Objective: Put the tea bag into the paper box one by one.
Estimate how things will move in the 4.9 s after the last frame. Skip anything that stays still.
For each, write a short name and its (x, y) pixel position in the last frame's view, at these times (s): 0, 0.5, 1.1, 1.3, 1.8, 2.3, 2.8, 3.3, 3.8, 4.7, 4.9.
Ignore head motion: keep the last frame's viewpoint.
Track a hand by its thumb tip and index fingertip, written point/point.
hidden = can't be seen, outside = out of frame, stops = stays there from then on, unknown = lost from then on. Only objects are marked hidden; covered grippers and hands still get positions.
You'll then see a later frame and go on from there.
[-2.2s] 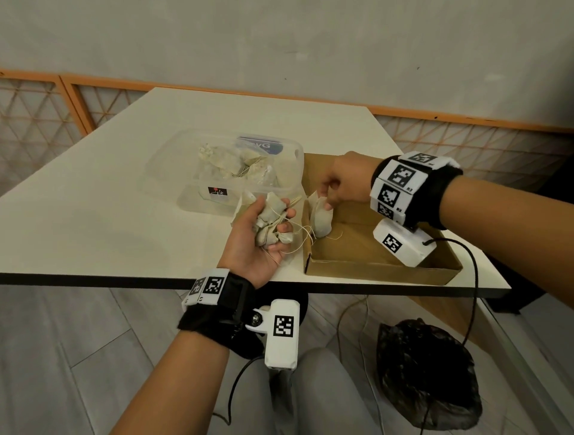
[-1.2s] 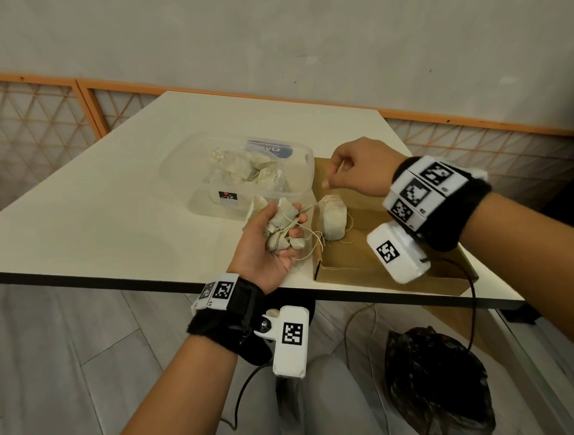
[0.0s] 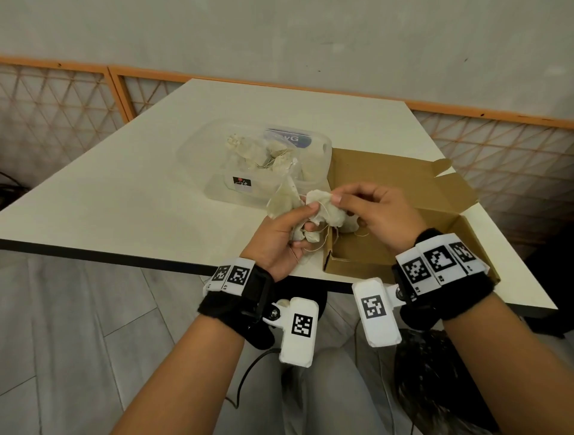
flat square white tea bag: (326, 208) (332, 201) (356, 209) (388, 210) (383, 219) (380, 213) (381, 219) (379, 212) stops
flat white tea bag with string: (283, 199) (286, 201) (291, 201) (289, 200) (290, 198) (290, 199) (289, 199) (295, 201) (354, 171) (412, 218) (413, 211)
left hand: (318, 208)/(319, 201) (320, 203)/(327, 196) (327, 208)/(329, 204) stops
right hand: (333, 197)/(329, 194) (345, 209)/(348, 202) (352, 197)/(355, 196) (380, 202)/(383, 200) (380, 208)/(379, 204) (380, 204)/(378, 199) (377, 210)/(379, 206) (335, 170)/(335, 151) (347, 165)/(349, 160) (409, 209)/(409, 202) (412, 205)/(414, 200)

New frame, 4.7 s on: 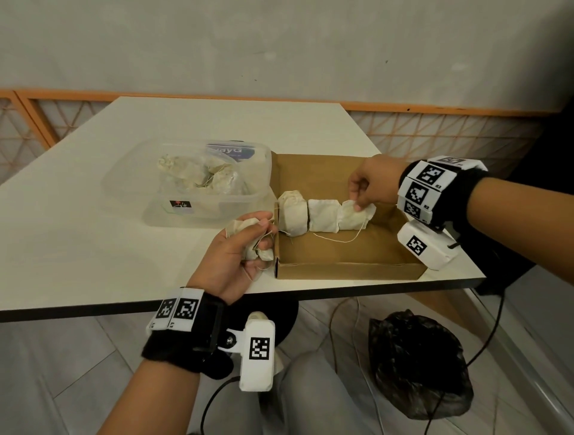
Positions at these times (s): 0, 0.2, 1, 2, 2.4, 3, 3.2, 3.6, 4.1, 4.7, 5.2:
handful of white tea bags with strings: (249, 239) (250, 240) (250, 240) (219, 238) (224, 237) (288, 203) (295, 202) (284, 199) (294, 194) (305, 202) (304, 206)
flat white tea bag with string: (356, 215) (355, 210) (325, 219) stops
plump white tea bag with string: hidden hidden hidden hidden hidden hidden hidden (335, 185) (326, 217) (338, 191) (327, 191)
left hand: (267, 225)/(272, 215) (267, 224)/(273, 215) (259, 219)/(269, 215) (213, 212)/(216, 211) (224, 212)/(228, 211) (290, 187)/(303, 171) (296, 184)/(310, 168) (292, 175)/(297, 170) (299, 181)/(310, 166) (317, 177)/(323, 184) (323, 188)/(324, 186)
right hand: (352, 208)/(351, 201) (354, 204)/(354, 199) (317, 204)/(318, 191) (252, 233)/(247, 237) (302, 202)/(294, 193) (305, 213)/(302, 204) (322, 223)/(310, 213) (344, 196)/(339, 188) (329, 192)/(320, 205) (337, 200)/(340, 202) (348, 197)/(349, 176)

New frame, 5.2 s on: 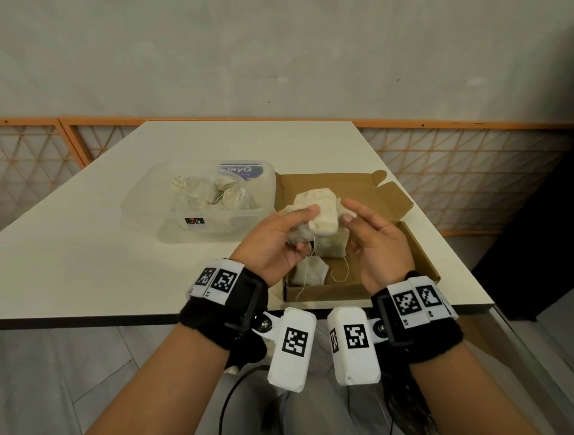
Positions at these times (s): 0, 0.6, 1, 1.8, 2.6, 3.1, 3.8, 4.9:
handful of white tea bags with strings: (299, 226) (301, 228) (284, 220) (275, 216) (276, 219) (274, 218) (296, 219) (292, 219)
small white tea bag: (309, 271) (309, 271) (308, 271) (334, 255) (333, 240) (327, 236) (330, 250) (330, 250)
plump white tea bag with string: (321, 212) (330, 226) (307, 216) (299, 213) (299, 221) (299, 221) (326, 217) (332, 218)
left hand: (317, 209)/(319, 207) (327, 222)/(326, 217) (307, 213)/(301, 216) (295, 210)/(294, 206) (298, 217)/(296, 214) (298, 215)/(296, 213) (323, 215)/(320, 215) (314, 214)/(314, 218)
right hand: (342, 217)/(343, 198) (346, 211)/(337, 205) (313, 261)/(322, 263) (335, 247)/(337, 240) (338, 210)/(348, 206) (338, 255)/(326, 259) (340, 220)/(337, 225) (344, 198)/(345, 196)

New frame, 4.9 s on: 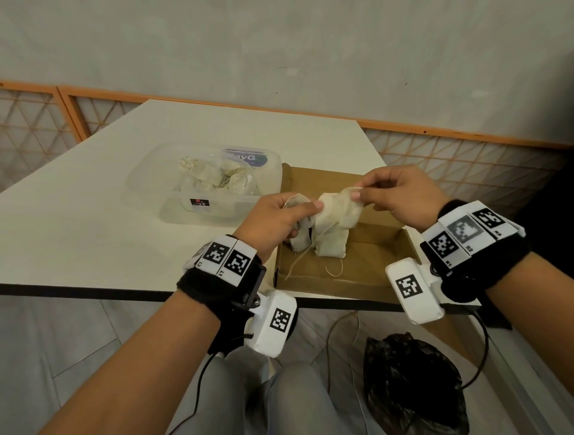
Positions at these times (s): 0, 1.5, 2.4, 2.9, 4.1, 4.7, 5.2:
handful of white tea bags with strings: (299, 208) (304, 206) (259, 231) stops
plump white tea bag with string: (337, 211) (334, 200) (307, 242) (302, 239) (302, 235) (311, 254) (296, 242)
left hand: (320, 205)/(320, 209) (324, 207)/(320, 191) (272, 221)/(273, 221) (277, 225)/(273, 221) stops
right hand: (351, 193)/(352, 191) (339, 196)/(335, 183) (302, 230)/(293, 223) (295, 225)/(284, 210) (307, 216)/(305, 213) (305, 235)/(302, 233) (327, 260)/(328, 261)

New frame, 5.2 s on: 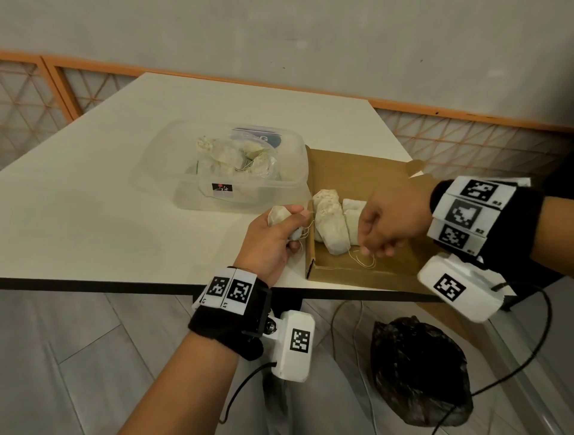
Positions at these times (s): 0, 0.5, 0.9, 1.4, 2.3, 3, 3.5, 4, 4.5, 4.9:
handful of white tea bags with strings: (284, 221) (284, 221) (285, 222) (297, 210) (348, 209) (362, 199) (362, 196) (365, 220) (374, 205) (378, 220)
left hand: (307, 214)/(304, 210) (307, 213)/(304, 210) (300, 206)/(300, 209) (295, 198)/(313, 193) (359, 201)/(379, 190) (346, 185)/(350, 195) (364, 177)/(368, 189) (338, 165)/(337, 150) (377, 209)/(370, 202) (311, 200)/(309, 176)
right hand: (361, 249)/(362, 251) (348, 248)/(346, 254) (351, 244)/(345, 246) (346, 233)/(337, 238) (348, 207)/(341, 185) (377, 196)/(378, 197) (368, 191)/(368, 186) (370, 218)/(374, 211) (379, 195)/(376, 190) (383, 206)/(375, 201)

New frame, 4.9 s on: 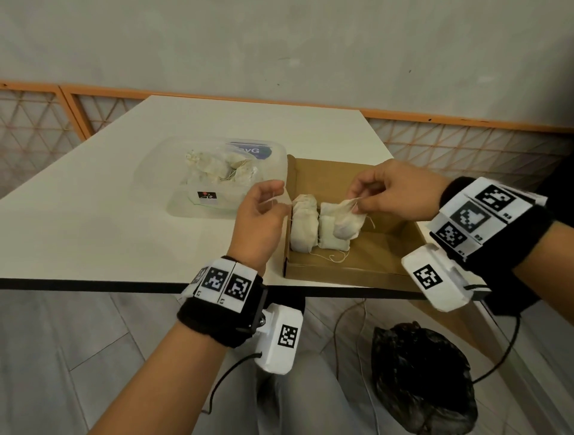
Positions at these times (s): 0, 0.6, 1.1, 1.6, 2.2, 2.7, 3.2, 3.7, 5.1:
handful of white tea bags with strings: (348, 221) (351, 229) (354, 235) (306, 247) (301, 242) stops
tangled clump of white tea bags: (209, 165) (209, 165) (209, 165) (209, 165) (209, 165) (209, 165) (209, 165) (217, 160) (271, 124)
left hand: (286, 205)/(283, 182) (306, 212)/(295, 175) (299, 214)/(316, 207) (282, 217)/(278, 186) (291, 211)/(297, 195) (294, 196)/(295, 186) (190, 139)/(182, 129) (210, 154)/(207, 156) (219, 175)/(215, 157)
right hand: (351, 208)/(345, 203) (311, 232)/(311, 229) (353, 221)/(348, 219) (310, 242)/(307, 236) (320, 243)/(315, 245) (301, 261)/(299, 246) (259, 163)/(255, 156) (221, 163)/(219, 160) (280, 127)/(275, 115)

